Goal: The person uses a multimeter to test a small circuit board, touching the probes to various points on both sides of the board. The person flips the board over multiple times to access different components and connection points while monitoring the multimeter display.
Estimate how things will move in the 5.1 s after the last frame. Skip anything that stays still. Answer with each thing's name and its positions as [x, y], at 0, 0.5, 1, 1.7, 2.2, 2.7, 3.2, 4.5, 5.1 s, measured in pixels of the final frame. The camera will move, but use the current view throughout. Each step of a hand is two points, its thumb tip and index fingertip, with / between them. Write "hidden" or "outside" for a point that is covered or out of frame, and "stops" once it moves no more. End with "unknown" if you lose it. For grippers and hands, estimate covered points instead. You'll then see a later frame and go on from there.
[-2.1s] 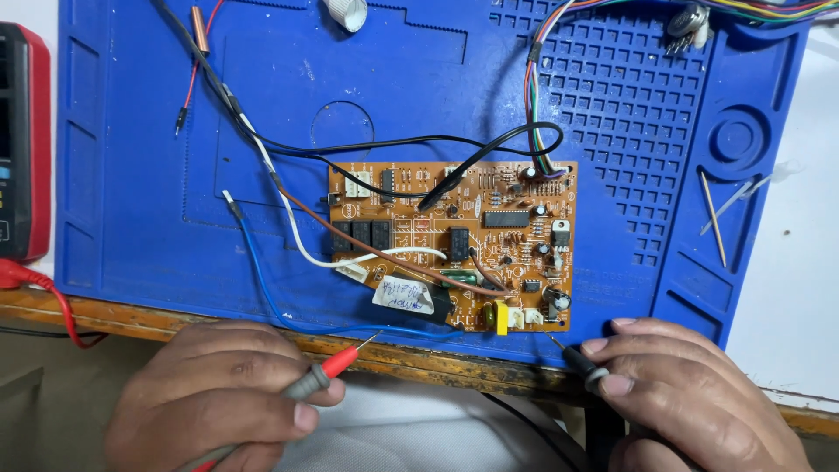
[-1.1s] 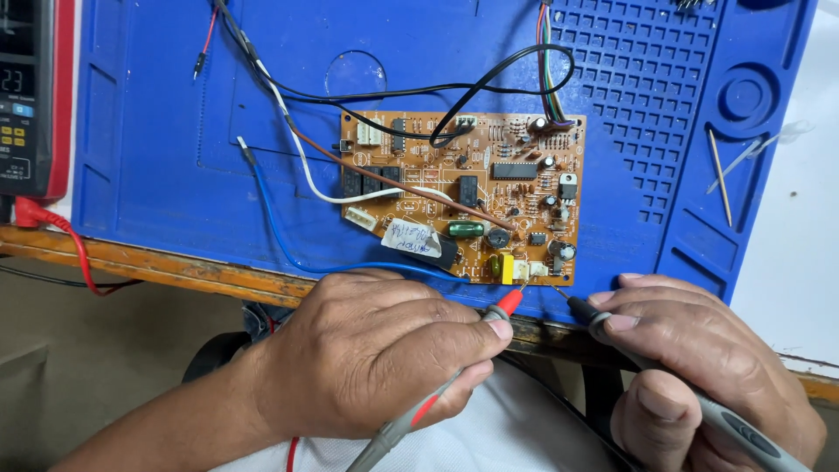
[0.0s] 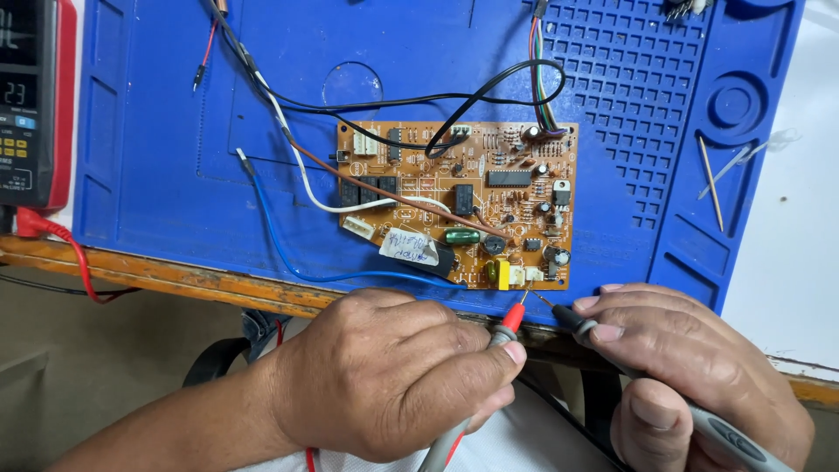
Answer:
red and grey multimeter probe: [464, 417] [464, 416] [464, 415] [461, 415] [461, 414] [461, 416] [459, 415] [456, 421] [437, 428]
black and grey multimeter probe: [699, 417] [697, 418] [720, 433] [680, 418] [674, 416] [672, 417] [657, 405] [690, 384] [739, 362]
right hand: [658, 391]/[605, 338] [659, 392]/[604, 340] [679, 398]/[614, 344] [638, 376]/[603, 335] [628, 369]/[596, 338] [623, 370]/[595, 338] [597, 362]/[584, 330] [646, 352]/[628, 312] [692, 349]/[661, 308]

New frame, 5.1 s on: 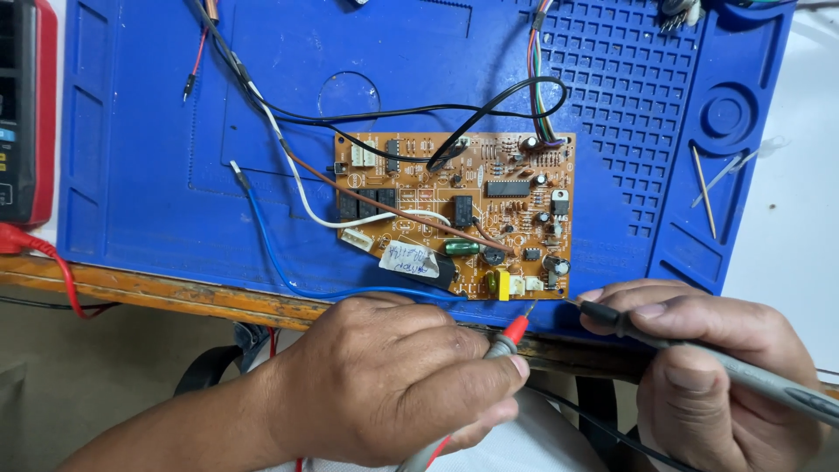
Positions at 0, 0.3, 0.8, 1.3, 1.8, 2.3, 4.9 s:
red and grey multimeter probe: [440, 442] [562, 329] [559, 324] [596, 305] [23, 408] [86, 410] [518, 339]
black and grey multimeter probe: [734, 370] [753, 379] [768, 389] [696, 372] [685, 369] [708, 356] hidden
left hand: [512, 391]/[507, 370] [570, 335]/[583, 350] [624, 283]/[607, 281] [635, 248]/[639, 273] [224, 324]/[225, 315] [99, 441]/[147, 262] [497, 379]/[504, 351]
right hand: [689, 358]/[657, 316] [702, 350]/[706, 298] [705, 334]/[712, 284] [647, 303]/[660, 273] [628, 294]/[641, 282] [677, 379]/[698, 238] unknown

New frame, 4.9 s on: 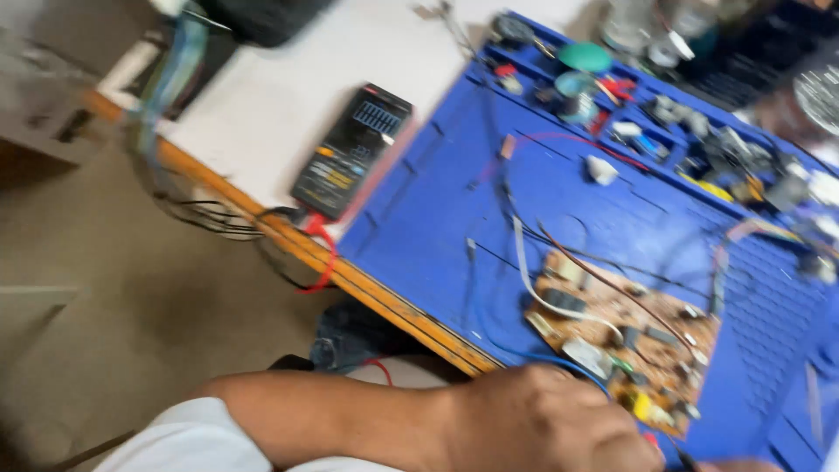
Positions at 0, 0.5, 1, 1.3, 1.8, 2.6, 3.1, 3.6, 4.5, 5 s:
orange circuit board with wires: [624, 338] [624, 338] [624, 338] [624, 338] [624, 338] [624, 338] [624, 338] [618, 340] [657, 334] [707, 265]
red and grey multimeter probe: [650, 442] outside outside outside outside outside outside [507, 424] [549, 362] [635, 220]
left hand: [627, 466]/[633, 448] [644, 471]/[628, 457] [626, 467]/[621, 455] [630, 457]/[618, 453] [628, 456]/[620, 452] [630, 460]/[610, 457] [627, 461]/[615, 456] [550, 411]/[562, 387] [595, 332]/[618, 322] [669, 215]/[677, 208]

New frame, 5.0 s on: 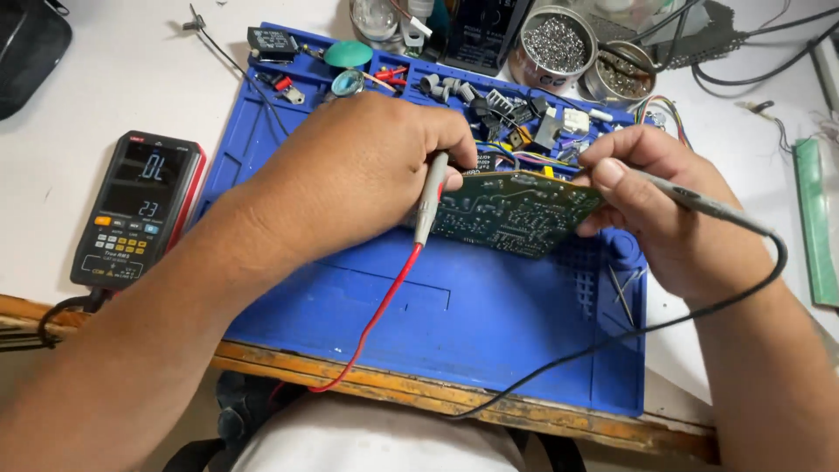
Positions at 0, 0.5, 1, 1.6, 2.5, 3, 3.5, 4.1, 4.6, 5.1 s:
orange circuit board with wires: [505, 212] [499, 209] [501, 214] [504, 221] [501, 217] [502, 218] [501, 222] [490, 288] [474, 296] [475, 298]
red and grey multimeter probe: [431, 194] [420, 202] [413, 207] [397, 213] [394, 208] [395, 208] [394, 218] [374, 276] [388, 311] [386, 313]
black and grey multimeter probe: [688, 199] [678, 222] [679, 233] [679, 254] [683, 255] [683, 254] [684, 261] [653, 345] [573, 377] [571, 373]
left hand: [453, 181]/[460, 173] [462, 174]/[469, 159] [456, 179]/[461, 168] [452, 192]/[455, 189] [453, 192]/[453, 190] [451, 193]/[454, 191] [451, 198]/[451, 196] [422, 292]/[433, 259] [424, 307]/[429, 298] [422, 304]/[427, 297]
right hand: [595, 177]/[587, 168] [610, 172]/[579, 170] [610, 181]/[578, 176] [610, 200]/[583, 192] [608, 202]/[581, 194] [607, 201]/[582, 195] [608, 207]/[583, 200] [562, 364]/[559, 299] [517, 363]/[522, 331] [520, 361]/[527, 326]

